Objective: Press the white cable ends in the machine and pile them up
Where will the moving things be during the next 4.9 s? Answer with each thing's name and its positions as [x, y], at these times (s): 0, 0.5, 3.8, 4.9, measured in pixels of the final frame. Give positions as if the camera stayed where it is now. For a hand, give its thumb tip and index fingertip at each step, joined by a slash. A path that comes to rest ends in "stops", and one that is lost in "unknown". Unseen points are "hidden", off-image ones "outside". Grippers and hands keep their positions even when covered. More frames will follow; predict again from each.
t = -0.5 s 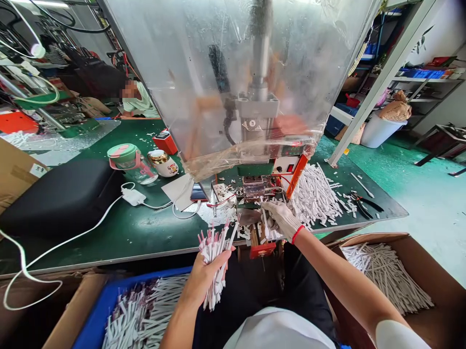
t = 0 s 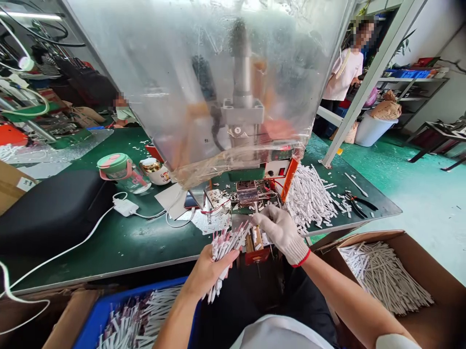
thick bunch of white cables: [224, 255] [235, 257] hidden hidden
smartphone: [194, 199] [194, 199] [194, 194] [197, 187]
left hand: [239, 250]/[240, 251] [247, 256]/[239, 270] [197, 208]/[193, 202] [203, 191]/[197, 187]
right hand: [256, 214]/[263, 222] [270, 212]/[274, 221] unknown

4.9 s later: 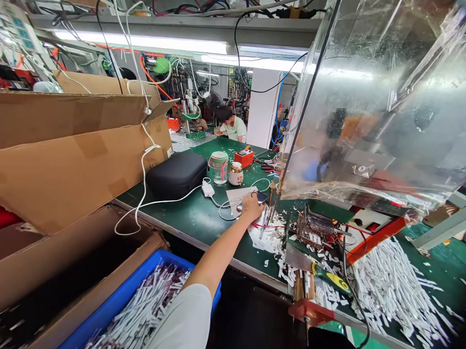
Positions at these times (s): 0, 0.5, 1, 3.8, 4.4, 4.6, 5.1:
smartphone: [258, 199] [253, 205] [254, 206] [257, 208] stops
short white cable: hidden hidden hidden hidden [331, 281] [310, 272] [306, 264]
left hand: [261, 204]/[257, 198] [254, 206]/[251, 200] [248, 200]/[245, 198] [243, 214]/[242, 213] [238, 286]/[235, 274] [246, 291]/[242, 282] [252, 286]/[247, 278]

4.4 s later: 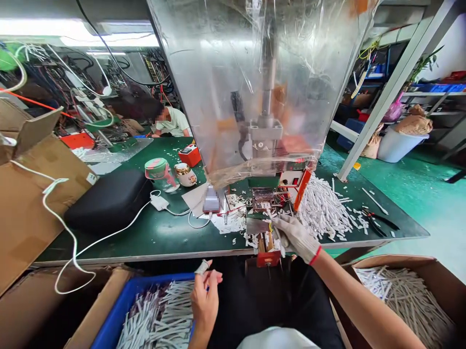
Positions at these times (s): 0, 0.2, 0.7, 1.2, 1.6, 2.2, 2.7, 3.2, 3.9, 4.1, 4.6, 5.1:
short white cable: [276, 233] [265, 233] [262, 229] [260, 227] [261, 230] [262, 227] [250, 237] [234, 256] [248, 241] [257, 248] [338, 190] hidden
short white cable: hidden hidden hidden hidden hidden hidden [298, 234] [262, 229] [262, 227] [262, 227] [262, 227] [256, 228]
left hand: [215, 271]/[212, 264] [223, 271]/[221, 265] [226, 265]/[223, 261] [259, 228]/[255, 231] [263, 221]/[258, 223] [267, 217]/[261, 224] [255, 227]/[254, 238] [238, 243]/[237, 255] [248, 244]/[243, 255] [257, 247]/[249, 259] [239, 229]/[230, 241] [262, 217]/[261, 228]
right hand: [271, 219]/[276, 229] [259, 219]/[264, 229] [258, 216]/[262, 222] [271, 222]/[274, 228] [328, 191]/[330, 192] unknown

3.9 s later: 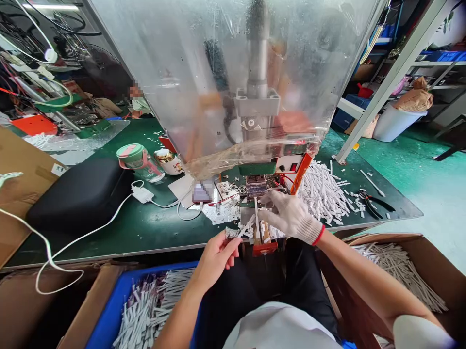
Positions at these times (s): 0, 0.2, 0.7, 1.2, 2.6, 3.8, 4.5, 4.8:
short white cable: [242, 233] [252, 241] [338, 174] hidden hidden hidden hidden hidden
short white cable: [257, 218] [257, 218] [257, 218] [251, 218] [245, 237] hidden hidden hidden
short white cable: hidden hidden hidden [332, 202] [258, 215] [240, 231] [226, 244] [239, 228]
short white cable: hidden hidden hidden hidden hidden [288, 217] [255, 215] [256, 216]
thin bunch of white cables: hidden hidden hidden hidden hidden [225, 222] [215, 230] [222, 234]
left hand: [241, 237]/[237, 248] [251, 240]/[243, 253] [232, 221]/[223, 233] [257, 206]/[255, 218] [256, 242]/[251, 249] [242, 218]/[240, 229] [232, 228]/[228, 242] [240, 232]/[239, 243]
right hand: [257, 212]/[262, 206] [264, 236]/[270, 235] [331, 185]/[331, 186] [326, 190]/[328, 192] [264, 235]/[268, 242] [287, 207]/[288, 221] [253, 208]/[254, 221] [256, 205]/[262, 213]

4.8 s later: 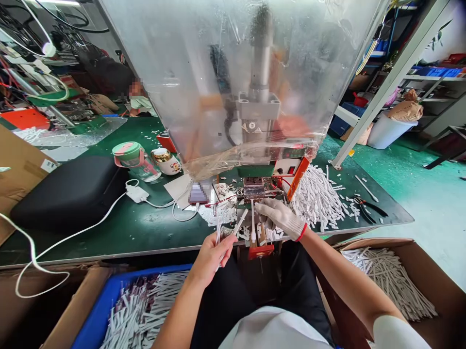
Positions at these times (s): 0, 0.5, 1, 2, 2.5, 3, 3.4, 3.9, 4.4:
short white cable: [237, 230] [274, 246] [329, 214] hidden hidden hidden hidden hidden hidden
short white cable: [253, 221] [253, 221] [253, 221] [224, 246] [246, 234] [261, 247] [331, 176] hidden hidden
short white cable: hidden hidden hidden [255, 219] [256, 219] [256, 219] [256, 219] [251, 222] [238, 251]
thin bunch of white cables: [218, 236] [254, 240] [237, 220] [212, 235] [228, 231] [239, 241] [229, 228] [239, 215] [226, 240]
left hand: [237, 233]/[235, 245] [264, 252]/[260, 262] [253, 217]/[250, 218] [230, 232]/[228, 246] [244, 236]/[242, 248] [247, 253]/[241, 263] [243, 219]/[233, 235] [257, 211]/[254, 219] [245, 237]/[242, 249]
right hand: [254, 207]/[259, 215] [280, 244]/[284, 253] [322, 200]/[324, 208] [251, 206]/[254, 214] [265, 213]/[276, 222] [278, 228]/[284, 239] [320, 184]/[323, 182] [328, 193]/[328, 196] [343, 184]/[345, 186]

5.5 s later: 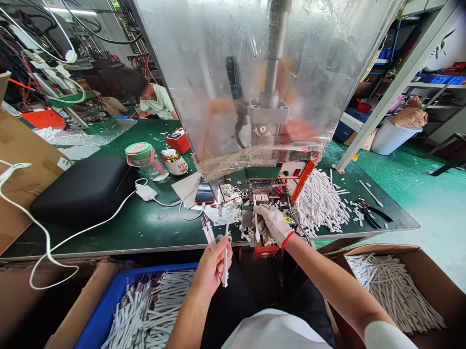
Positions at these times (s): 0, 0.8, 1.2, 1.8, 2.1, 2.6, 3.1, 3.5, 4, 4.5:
short white cable: [226, 256] [248, 251] hidden hidden hidden hidden hidden hidden hidden hidden
short white cable: [256, 222] [256, 219] [256, 219] [248, 224] [230, 248] [228, 251] hidden hidden hidden hidden
short white cable: hidden hidden hidden [314, 224] [259, 223] [255, 221] [256, 218] [256, 218] [255, 221] [236, 243]
short white cable: hidden hidden hidden hidden hidden hidden hidden hidden [323, 170] [262, 227]
thin bunch of white cables: [210, 238] [238, 242] [229, 232] [238, 219] [217, 229] [215, 236] [238, 242] [226, 237] [245, 215] [224, 231]
left hand: [228, 236]/[229, 250] [250, 243]/[239, 261] [241, 225]/[235, 225] [254, 213]/[249, 226] [235, 227]/[232, 240] [232, 233]/[230, 248] [256, 242]/[246, 256] [238, 232]/[232, 232] [262, 209]/[258, 218] [239, 224]/[238, 237]
right hand: [253, 207]/[256, 215] [273, 212]/[277, 222] [326, 186]/[330, 191] [308, 203]/[307, 209] [255, 214]/[262, 223] [252, 210]/[257, 217] [260, 215]/[267, 224] [325, 186]/[324, 188] [320, 179]/[322, 180] [256, 213]/[261, 226]

